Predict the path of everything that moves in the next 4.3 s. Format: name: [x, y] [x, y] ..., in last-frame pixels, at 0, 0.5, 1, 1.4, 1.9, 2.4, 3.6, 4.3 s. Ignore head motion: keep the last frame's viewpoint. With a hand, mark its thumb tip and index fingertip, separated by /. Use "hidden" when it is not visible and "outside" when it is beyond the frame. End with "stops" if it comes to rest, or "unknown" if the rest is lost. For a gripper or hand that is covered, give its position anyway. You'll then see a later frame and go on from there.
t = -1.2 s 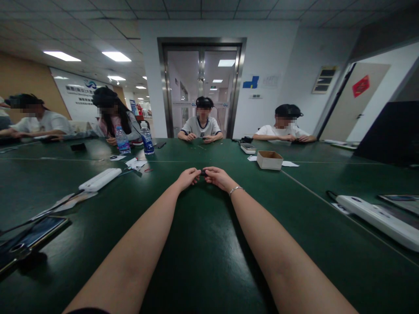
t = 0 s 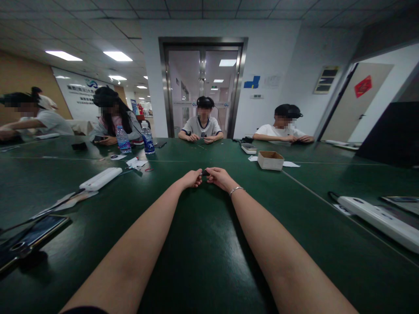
left hand: [202, 168]/[201, 178] [202, 171]/[202, 169] [199, 169]/[197, 178] [196, 170]/[199, 177] [200, 167]/[197, 177] [201, 167]/[202, 176] stops

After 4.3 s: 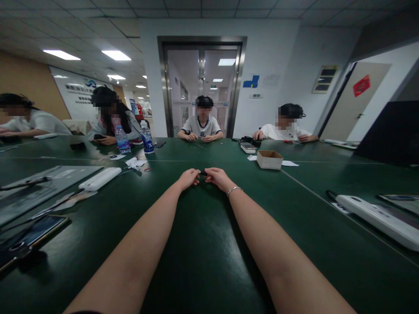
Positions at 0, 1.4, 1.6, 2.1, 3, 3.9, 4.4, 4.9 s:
left hand: [200, 170]/[199, 174] [201, 172]/[200, 175] [200, 171]/[199, 175] [202, 175]/[199, 175] [201, 180]/[198, 175] [204, 177]/[200, 177] stops

